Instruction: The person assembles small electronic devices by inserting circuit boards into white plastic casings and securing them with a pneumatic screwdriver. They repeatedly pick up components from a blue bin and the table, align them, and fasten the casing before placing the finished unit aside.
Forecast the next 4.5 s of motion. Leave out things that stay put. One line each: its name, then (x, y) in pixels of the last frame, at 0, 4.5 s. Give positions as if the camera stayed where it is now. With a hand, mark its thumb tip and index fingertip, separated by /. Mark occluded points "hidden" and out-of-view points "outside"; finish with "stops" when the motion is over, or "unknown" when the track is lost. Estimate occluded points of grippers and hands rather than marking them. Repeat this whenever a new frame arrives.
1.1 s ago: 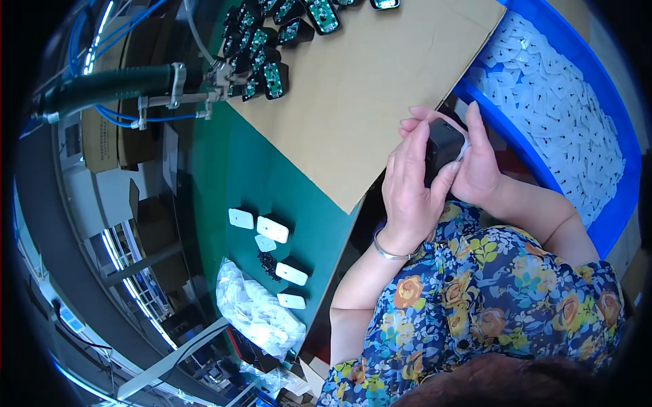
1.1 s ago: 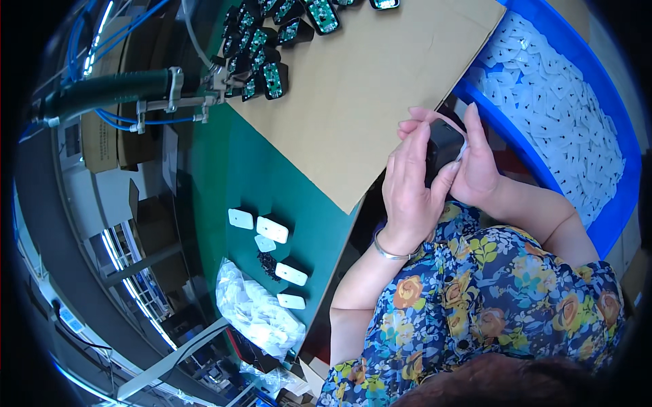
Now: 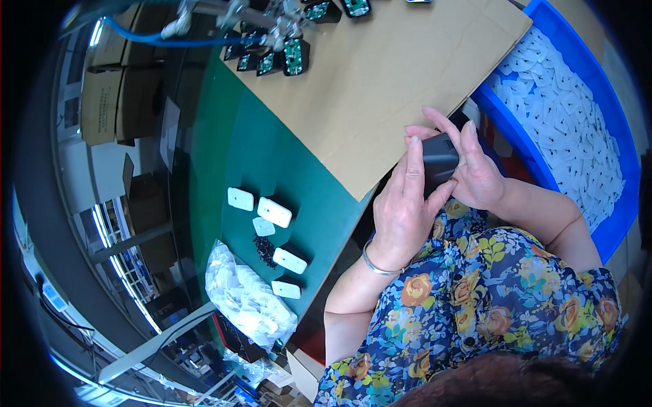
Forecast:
black housing with green circuit board: (439, 159) (343, 175)
left hand: (448, 184)/(414, 135) (371, 173)/(348, 153)

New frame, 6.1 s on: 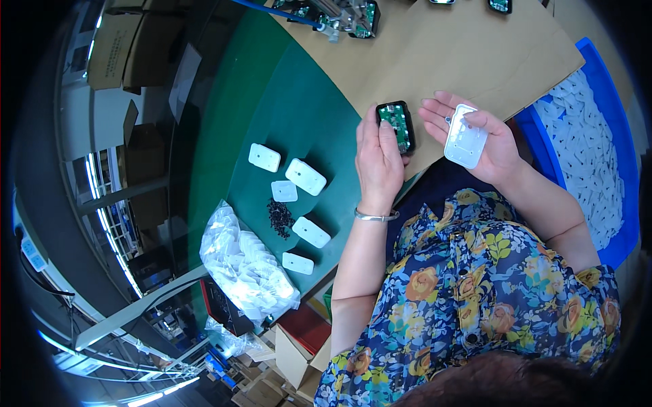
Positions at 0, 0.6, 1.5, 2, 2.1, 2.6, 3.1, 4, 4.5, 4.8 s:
black housing with green circuit board: (396, 127) (383, 129) stops
white plastic cover: (466, 136) (424, 135) (427, 152) (434, 156) (433, 156) (430, 156) (428, 159) (435, 159) stops
left hand: (387, 126)/(376, 111) (423, 147)/(414, 125) (431, 167)/(421, 144) (436, 168)/(430, 145) (434, 167)/(429, 145) (437, 164)/(425, 145) (430, 163)/(418, 148) (433, 166)/(430, 145) stops
right hand: (470, 111)/(435, 95) (469, 104)/(431, 100) (456, 148)/(449, 142) (450, 153)/(448, 149) (449, 153)/(448, 149) (445, 157)/(445, 149) (453, 162)/(449, 148) (456, 155)/(455, 149) (463, 157)/(455, 146) (464, 161)/(455, 150)

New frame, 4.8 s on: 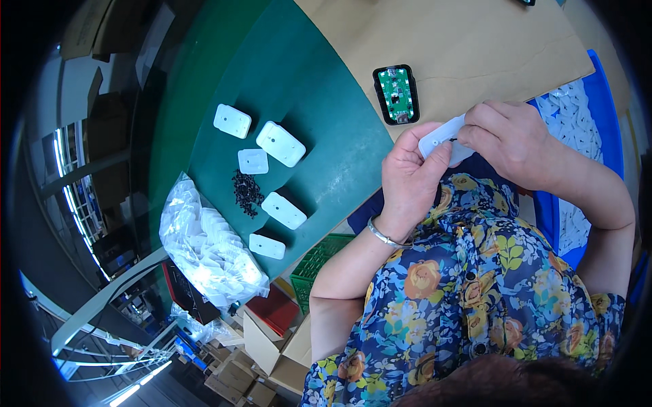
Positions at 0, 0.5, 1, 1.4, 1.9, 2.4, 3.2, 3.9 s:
black housing with green circuit board: (395, 95) (395, 95) (395, 95) (395, 95) (412, 90) (449, 99) (452, 134) (396, 154)
white plastic cover: (445, 141) (447, 144) (462, 132) (462, 99) (456, 99) (455, 111) (451, 139) (415, 148)
left hand: (448, 147)/(445, 127) (444, 148)/(439, 128) (457, 131)/(453, 112) (396, 119)/(350, 88) (401, 102)/(373, 73) (420, 126)/(381, 80) (438, 155)/(414, 99) (420, 151)/(399, 109)
right hand: (480, 149)/(473, 135) (465, 149)/(456, 124) (497, 108)/(457, 86) (487, 65)/(453, 61) (475, 58)/(439, 63) (498, 67)/(427, 66) (477, 90)/(414, 84) (431, 165)/(414, 109)

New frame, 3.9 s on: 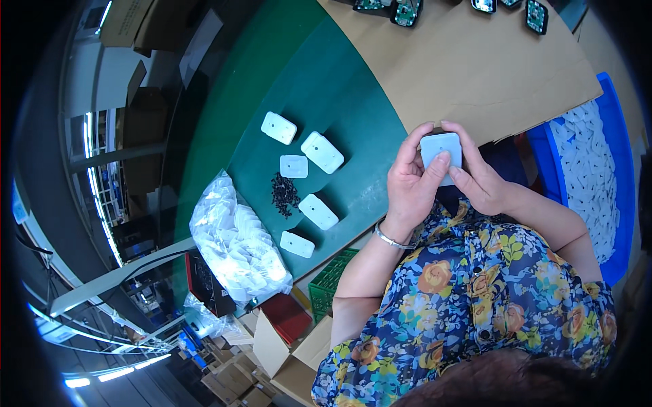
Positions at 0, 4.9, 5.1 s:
black housing with green circuit board: (428, 153) (361, 196) (363, 193)
white plastic cover: (441, 156) (386, 187) (385, 179)
left hand: (445, 158)/(429, 124) (384, 198)/(359, 178) (387, 185)/(355, 171)

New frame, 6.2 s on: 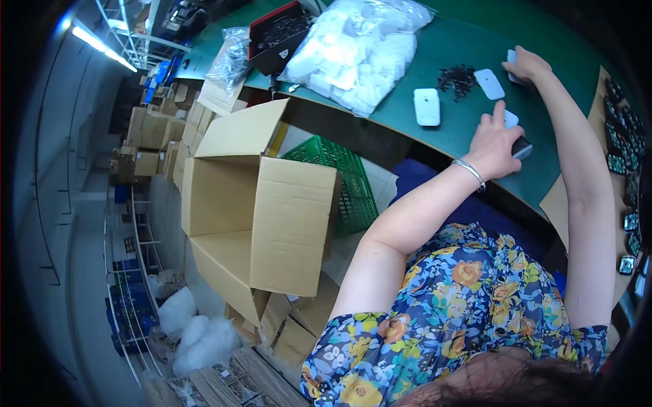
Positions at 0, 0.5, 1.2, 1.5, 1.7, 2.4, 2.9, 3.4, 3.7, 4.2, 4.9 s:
black housing with green circuit board: (521, 148) (218, 177) (335, 197) hidden hidden hidden hidden hidden hidden hidden hidden
white plastic cover: (525, 154) (229, 172) (341, 193) (328, 198) hidden hidden hidden hidden hidden hidden hidden
assembled black device with white cover: (512, 61) (467, 66) (310, 114) (239, 152) (197, 158) (315, 216) hidden hidden hidden hidden hidden
assembled black device with white cover: (517, 77) (492, 85) (393, 123) (313, 163) (243, 175) (318, 230) hidden hidden hidden hidden hidden
assembled black device with white cover: (510, 119) (199, 161) (320, 185) (314, 189) hidden hidden hidden hidden hidden hidden hidden
assembled black device with white cover: (427, 107) (427, 107) (427, 107) (427, 107) (427, 107) (427, 107) (547, 147) (271, 152) hidden hidden hidden
left hand: (516, 164)/(522, 137) (251, 182)/(232, 156) (346, 204)/(335, 193) (323, 200)/(318, 195) (194, 179)/(224, 147) (319, 220)/(315, 222) (226, 172)/(214, 173) (267, 147)/(262, 115) (262, 164)/(248, 156) (280, 132)/(271, 125) (598, 306)/(598, 299)

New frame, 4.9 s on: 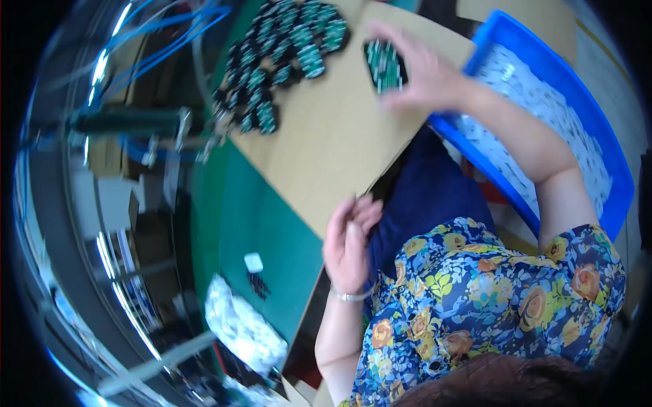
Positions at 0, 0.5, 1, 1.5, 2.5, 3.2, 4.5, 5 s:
black housing with green circuit board: (385, 66) (460, 130) (468, 113) (511, 146) (480, 160) (445, 167) (387, 180) (284, 252)
white plastic cover: hidden hidden hidden (487, 118) (459, 156) (459, 165) (422, 186) (380, 198)
left hand: (352, 226)/(356, 203) (421, 148)/(442, 147) (436, 140)/(451, 140) (463, 154)/(472, 154) (422, 161)/(442, 157) (419, 190)/(409, 161) (421, 204)/(392, 159) (376, 198)/(361, 168)
right hand: (385, 100)/(371, 31) (486, 108)/(493, 91) (481, 81)/(487, 87) (495, 111)/(495, 119) (487, 157)/(466, 129) (490, 127)/(457, 126) (451, 157)/(409, 144) (277, 19)/outside

